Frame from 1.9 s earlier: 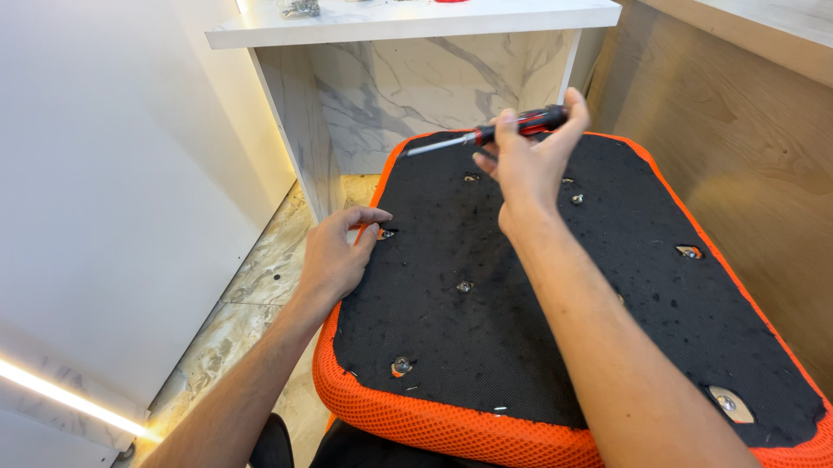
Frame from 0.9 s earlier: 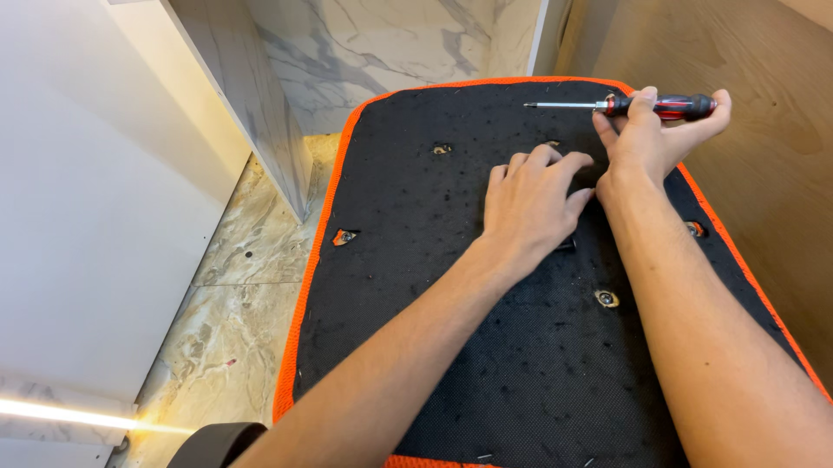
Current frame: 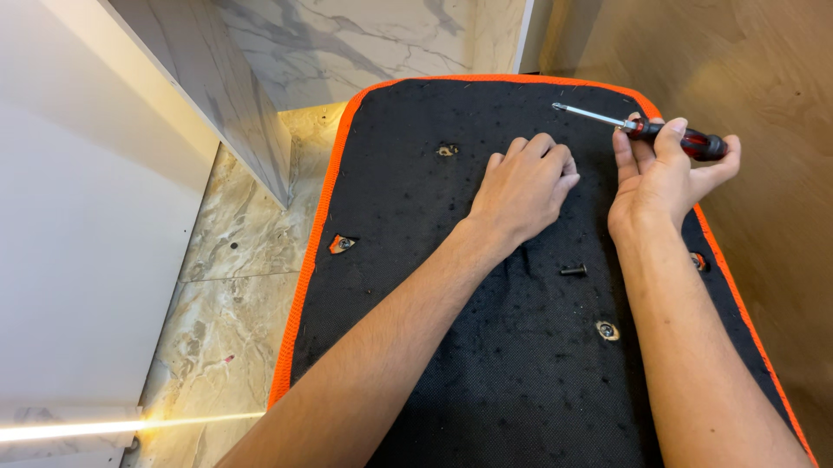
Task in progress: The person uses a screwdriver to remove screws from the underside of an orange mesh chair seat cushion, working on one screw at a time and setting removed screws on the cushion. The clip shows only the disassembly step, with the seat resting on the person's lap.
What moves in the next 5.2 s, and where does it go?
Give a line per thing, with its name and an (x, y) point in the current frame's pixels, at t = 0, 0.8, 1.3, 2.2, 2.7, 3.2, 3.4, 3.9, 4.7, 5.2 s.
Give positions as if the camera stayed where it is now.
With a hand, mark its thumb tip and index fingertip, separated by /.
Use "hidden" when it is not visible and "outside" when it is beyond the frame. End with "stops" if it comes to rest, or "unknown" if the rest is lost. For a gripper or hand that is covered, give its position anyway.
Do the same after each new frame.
red and black screwdriver: (643, 130) (653, 123) (661, 118) (650, 51) (622, 61) (608, 48) (612, 48) (613, 57) (617, 59) (640, 72)
left hand: (570, 184)/(565, 177) (575, 155)/(560, 154) (575, 127)/(565, 131) (556, 147)/(555, 133) (551, 150)/(551, 137) (551, 154)/(549, 140) (555, 153)/(551, 141) (555, 164)/(550, 145) stops
right hand: (677, 122)/(728, 136) (691, 107)/(695, 115) (707, 107)/(765, 121) (664, 67)/outside (612, 65)/outside (598, 41)/outside (613, 43)/outside (592, 47)/outside (603, 61)/outside (640, 71)/outside

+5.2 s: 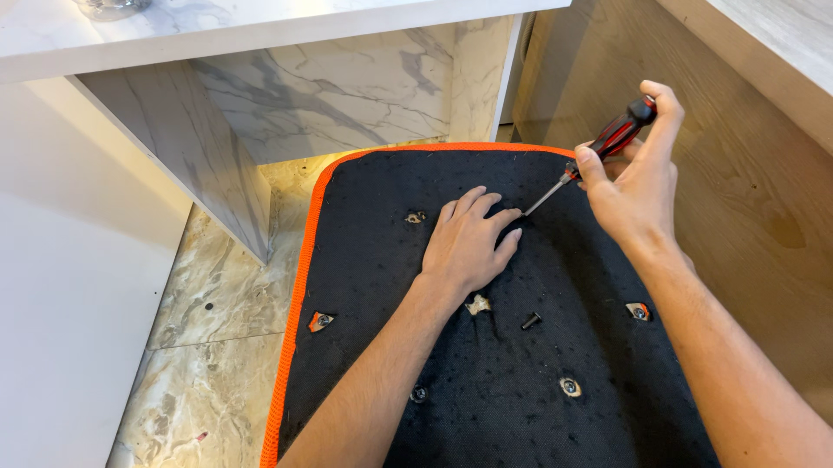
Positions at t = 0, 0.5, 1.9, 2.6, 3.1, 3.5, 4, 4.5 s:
red and black screwdriver: (588, 159) (588, 163) (546, 139) (561, 142) (557, 145) (549, 145) stops
right hand: (588, 157)/(649, 91) (590, 162)/(656, 110) (540, 132)/(570, 58) (549, 137)/(592, 61) (543, 146)/(584, 68) (537, 154)/(575, 75) (537, 141)/(579, 65) (538, 149)/(558, 71)

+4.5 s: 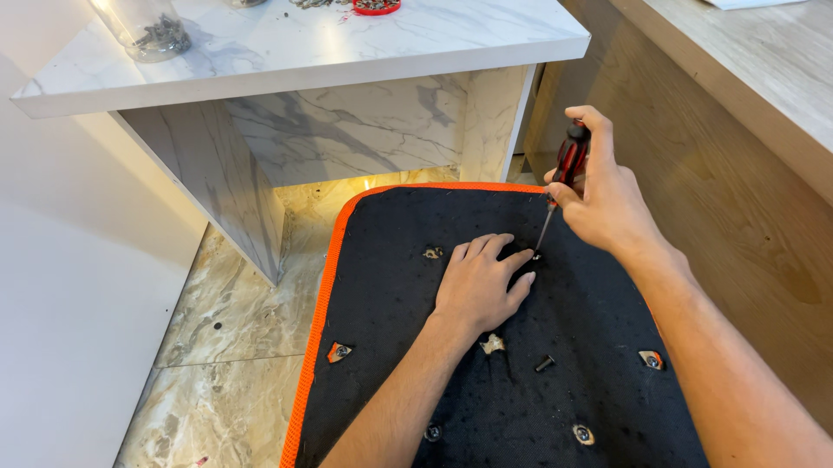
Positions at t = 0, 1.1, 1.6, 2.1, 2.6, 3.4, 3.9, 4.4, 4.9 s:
left hand: (529, 279)/(527, 253) (529, 278)/(525, 253) (527, 272)/(519, 231) (528, 271)/(519, 236) (526, 273)/(517, 234) (525, 273)/(512, 238) (524, 273)/(511, 239) (523, 272)/(522, 247) (522, 274)/(522, 249)
right hand: (554, 189)/(574, 117) (619, 133)/(564, 141) (604, 134)/(563, 138) (612, 138)/(572, 145) (608, 142)/(580, 157) (581, 144)/(563, 156) (598, 141)/(547, 146) (582, 143)/(553, 149) (578, 151)/(560, 163)

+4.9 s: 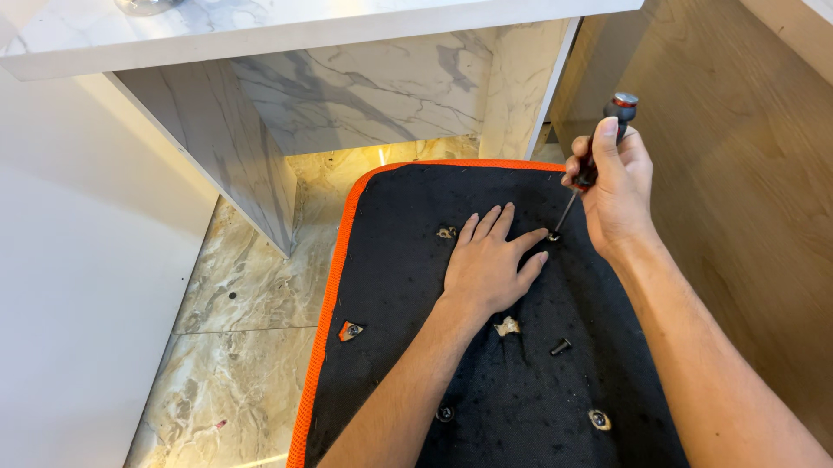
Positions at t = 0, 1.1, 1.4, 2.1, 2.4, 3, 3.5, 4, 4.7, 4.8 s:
left hand: (545, 256)/(545, 229) (542, 257)/(540, 231) (541, 257)/(537, 231) (540, 247)/(516, 206) (535, 247)/(513, 210) (527, 250)/(508, 215) stops
right hand: (617, 118)/(593, 133) (617, 130)/(583, 133) (627, 123)/(573, 126) (609, 116)/(574, 111) (613, 115)/(583, 119) (620, 116)/(582, 114) (617, 120)/(576, 112) (651, 122)/(595, 120) (634, 112)/(580, 120) (629, 115)/(574, 124)

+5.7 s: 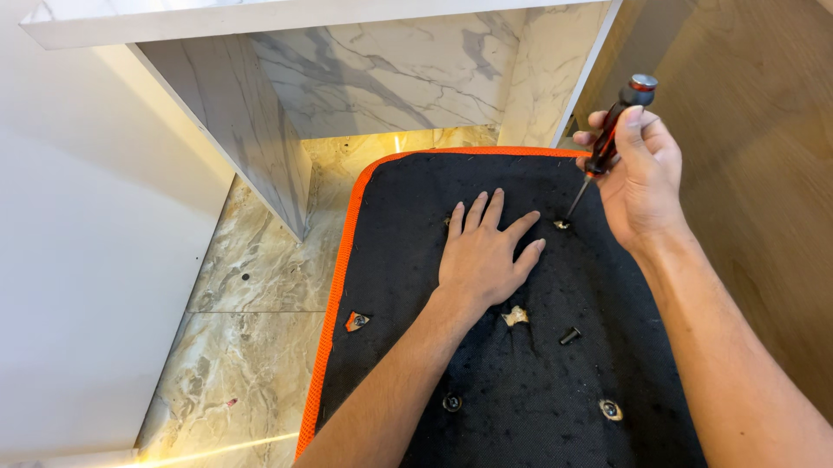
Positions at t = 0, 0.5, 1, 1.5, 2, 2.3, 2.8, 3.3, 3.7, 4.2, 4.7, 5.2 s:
right hand: (641, 110)/(613, 116) (646, 103)/(621, 114) (637, 115)/(593, 119) (662, 98)/(601, 101) (590, 119)/(582, 108) (607, 103)/(607, 103) (602, 115)/(618, 100) (636, 98)/(628, 98) (632, 97)/(628, 94) (637, 109)/(617, 98) (623, 120)/(625, 99) (615, 115)/(611, 106)

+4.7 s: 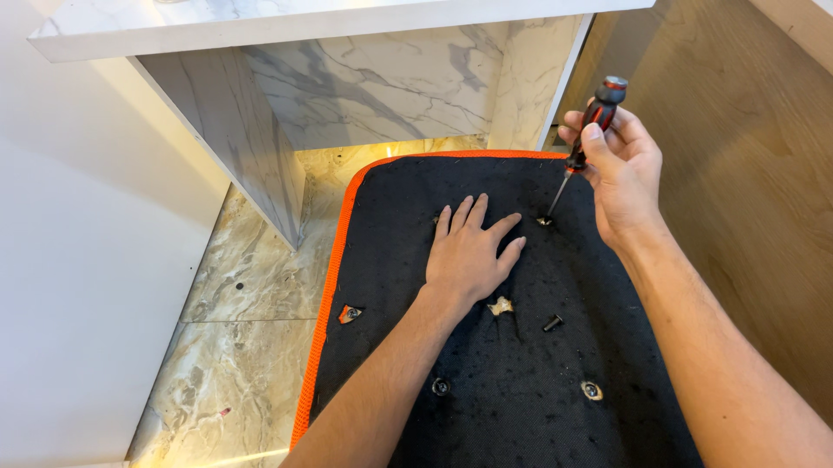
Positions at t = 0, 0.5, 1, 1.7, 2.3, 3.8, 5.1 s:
red and black screwdriver: (579, 153) (569, 156) (575, 157) (635, 182) (637, 227) (620, 244) (620, 245)
dark metal screw: (552, 322) (552, 322) (552, 322) (552, 322) (552, 322) (529, 272) (527, 274)
left hand: (520, 243)/(514, 216) (514, 244)/(521, 221) (525, 251)/(536, 217) (525, 252)/(536, 221) (553, 344)/(539, 305) (532, 279)/(529, 273) (532, 281)/(537, 269)
right hand: (590, 126)/(592, 107) (582, 121)/(579, 114) (577, 115)/(588, 108) (694, 154)/(673, 148) (672, 215)/(674, 209) (633, 231)/(698, 211) (630, 232)/(694, 212)

